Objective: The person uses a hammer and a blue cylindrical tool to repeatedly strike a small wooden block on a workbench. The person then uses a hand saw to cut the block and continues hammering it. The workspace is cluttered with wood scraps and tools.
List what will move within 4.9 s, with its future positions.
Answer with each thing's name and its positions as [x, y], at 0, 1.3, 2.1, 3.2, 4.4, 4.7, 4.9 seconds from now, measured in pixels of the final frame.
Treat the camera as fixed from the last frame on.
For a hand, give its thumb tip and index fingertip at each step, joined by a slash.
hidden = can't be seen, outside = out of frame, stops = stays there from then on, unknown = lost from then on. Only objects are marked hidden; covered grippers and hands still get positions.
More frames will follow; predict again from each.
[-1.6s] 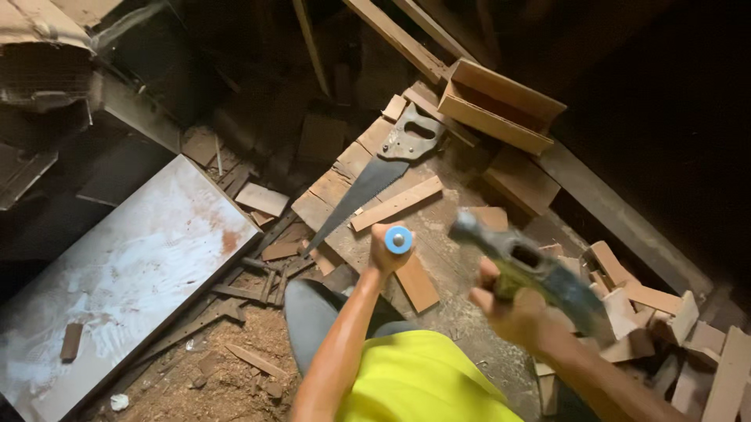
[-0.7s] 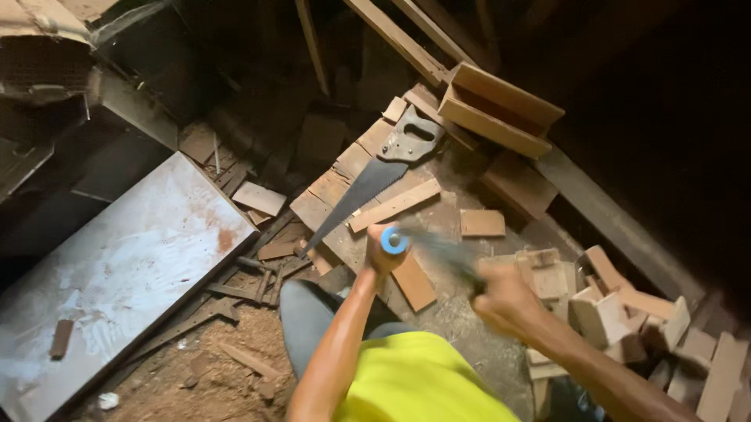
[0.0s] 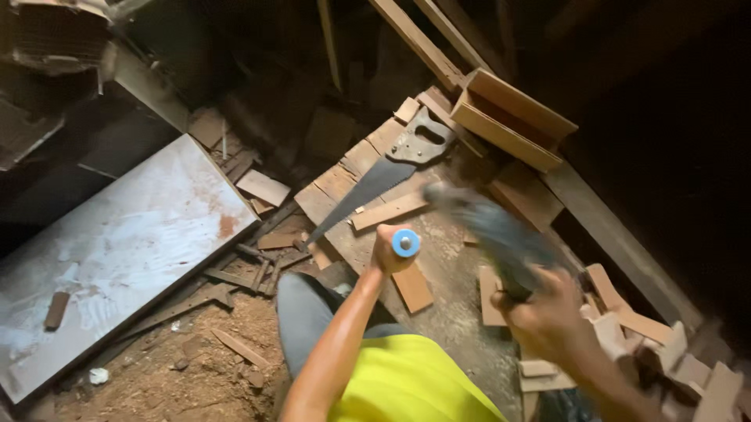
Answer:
claw hammer: [501, 244] [467, 263] hidden [510, 255] stops
blue-handled chisel: [405, 244] [374, 219] [361, 318] [402, 276] [387, 279] [371, 262] [353, 257]
small flat wooden block: [412, 286] [412, 286] [456, 284] [526, 330] [519, 327] [481, 312] [469, 314]
left hand: [423, 244]/[408, 248] [398, 214]/[385, 227] [379, 353]/[362, 357] [480, 284]/[476, 253] [463, 276]/[452, 262] [440, 253]/[429, 248] [417, 245]/[414, 245]
right hand: [497, 297]/[503, 296] [465, 293]/[470, 298] [439, 271]/[436, 256] [497, 317]/[436, 275] [492, 361]/[435, 314] [448, 333]/[428, 313] [448, 334]/[428, 314]

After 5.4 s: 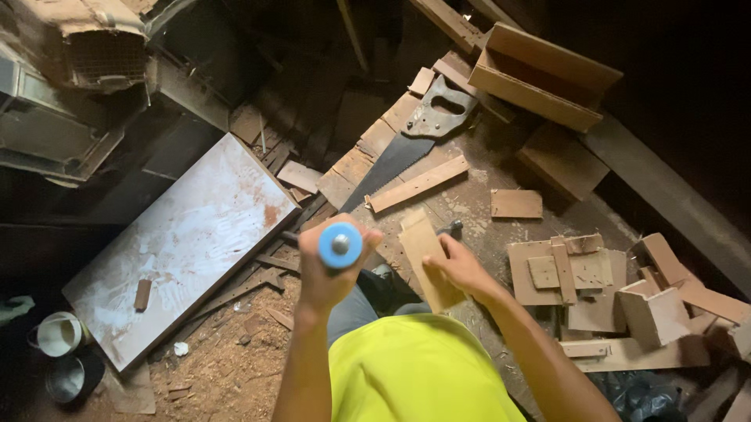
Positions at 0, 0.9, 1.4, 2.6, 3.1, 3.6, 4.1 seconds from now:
blue-handled chisel: [340, 245] [470, 227] stops
small flat wooden block: [429, 258] [537, 250] [483, 235] [371, 234] [387, 217] [384, 263] [393, 265]
hand saw: [405, 151] [405, 151] [405, 151] [407, 148] [370, 179] [348, 196] [381, 252]
left hand: [380, 234]/[365, 241] [492, 272]/[516, 261] [462, 238]/[459, 224] [383, 247]/[361, 229] [386, 223]/[375, 218] [372, 269]/[368, 258] [378, 272]/[376, 268]
right hand: [427, 254]/[424, 238] [538, 250]/[536, 245] [490, 238]/[498, 215] [459, 108]/[469, 89] [439, 142]/[440, 140] [417, 230]/[420, 233] [453, 268]/[468, 282]

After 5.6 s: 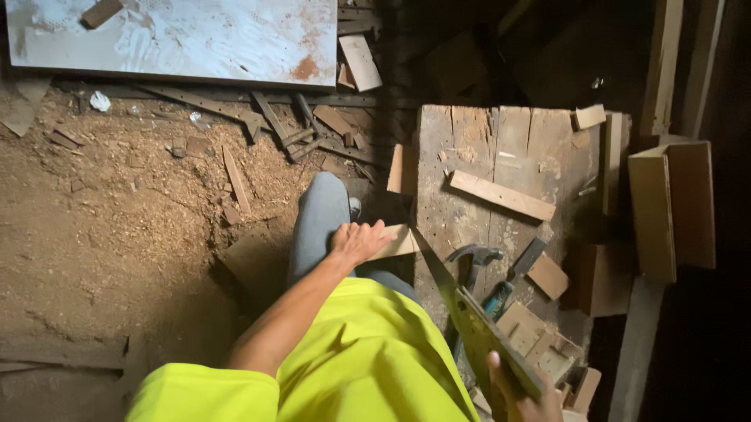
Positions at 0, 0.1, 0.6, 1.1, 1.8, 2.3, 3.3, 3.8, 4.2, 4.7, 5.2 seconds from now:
hand saw: [467, 311] [469, 308] [470, 294] [453, 276] [445, 255] [423, 229] [426, 232] [430, 231] [426, 234] [434, 239] [436, 252]
left hand: [392, 237]/[376, 230] [391, 235]/[375, 230] [387, 229]/[370, 226] [384, 227]/[370, 224] [382, 227]/[371, 223] [372, 223]/[369, 219] [371, 229]/[371, 224] [367, 230]/[368, 227] [364, 228]/[367, 227] [364, 225]/[365, 223] [373, 227]/[367, 224]
right hand: [496, 344]/[490, 362] [495, 345]/[489, 363] [487, 325]/[485, 350] [474, 312]/[487, 302] [460, 280]/[469, 268] [434, 248]/[444, 244] [438, 255]/[455, 242] [444, 255]/[456, 236] [433, 255]/[449, 241] [444, 260]/[459, 242] [443, 279]/[457, 270]

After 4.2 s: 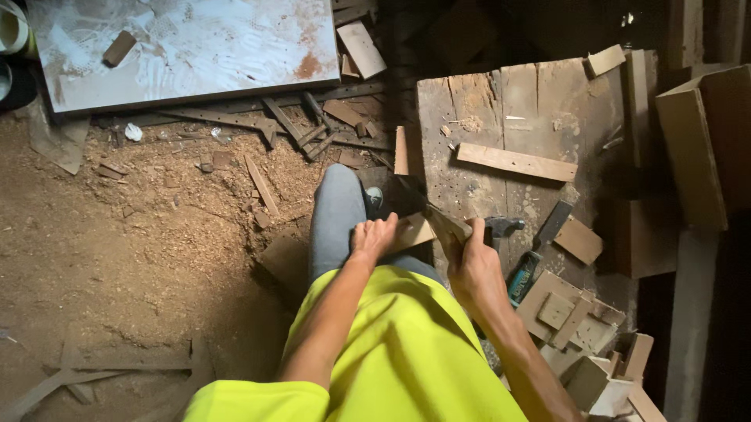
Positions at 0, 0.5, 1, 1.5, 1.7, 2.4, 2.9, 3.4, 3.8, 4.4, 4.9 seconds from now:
hand saw: [442, 223] [451, 227] [453, 240] [451, 237] [439, 224] [485, 263] [480, 262] [482, 267] [440, 231] [456, 236] [454, 237]
right hand: [453, 243]/[467, 227] [465, 247]/[477, 226] [463, 266]/[477, 255] [466, 259]/[479, 252] [460, 224]/[462, 237] [505, 289]/[519, 276] [501, 279]/[508, 270] [458, 244]/[474, 237] [452, 247]/[467, 240] [474, 250]/[485, 253] [469, 265]/[480, 249]

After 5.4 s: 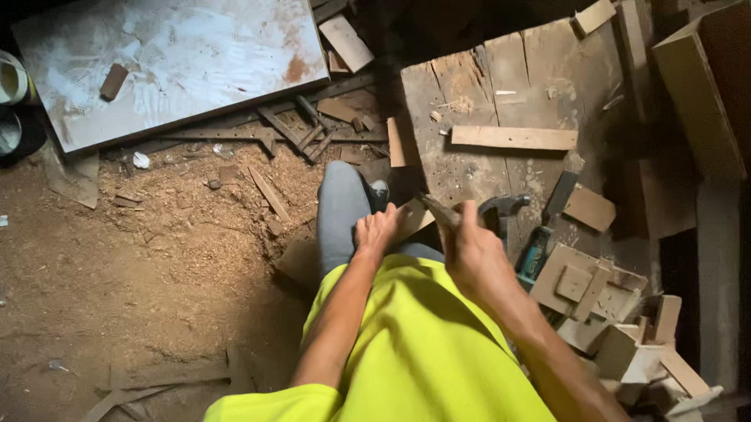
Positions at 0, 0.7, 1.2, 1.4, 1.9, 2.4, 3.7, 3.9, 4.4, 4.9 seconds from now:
claw hammer: [498, 215] [498, 215] [498, 215] [498, 215] [498, 215] [498, 215] [495, 269] [487, 256] [487, 263] [537, 295]
small flat wooden block: [411, 219] [410, 214] [403, 224] [401, 217] [407, 197] [447, 196] [433, 204] [443, 202] [459, 191] [485, 217]
hand saw: [440, 213] [481, 237] [465, 211] [469, 214] [551, 249] [578, 191] stops
left hand: [400, 213]/[391, 213] [400, 216]/[386, 217] [394, 215]/[383, 214] [398, 210]/[385, 211] [413, 182]/[393, 183] [463, 202]/[443, 187] [427, 226]/[430, 186] [442, 222]/[445, 179] [467, 207]/[482, 183] [473, 221]/[510, 209]
right hand: [457, 230]/[461, 225] [495, 237]/[503, 245] [487, 228]/[502, 206] [495, 234]/[509, 220] [614, 299]/[618, 261] [569, 256]/[605, 234] [513, 281]/[519, 275] [473, 283]/[487, 272] [482, 277]/[492, 278] [511, 302]/[503, 303]

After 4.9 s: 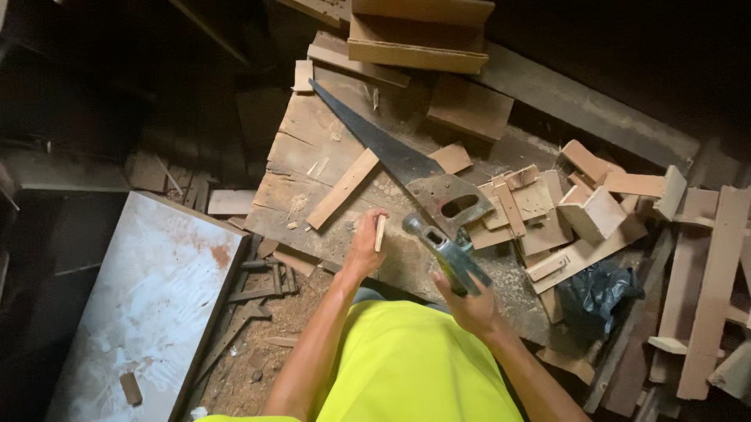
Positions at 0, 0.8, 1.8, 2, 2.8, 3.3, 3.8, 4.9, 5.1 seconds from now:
claw hammer: [448, 256] [426, 266] [406, 292] [405, 290] [402, 315] [403, 304] [404, 293] [400, 264] [398, 261]
small flat wooden block: [380, 233] [382, 232] [380, 238] [382, 238] [377, 243] [380, 243] [378, 239] [369, 247] [371, 244]
right hand: [438, 279]/[440, 281] [436, 275]/[434, 270] [434, 289]/[436, 288] [434, 296]/[431, 286] [427, 298]/[431, 300] [429, 295]/[429, 294] [428, 293]/[431, 294] [435, 285]/[435, 274] [415, 277]/[422, 271]

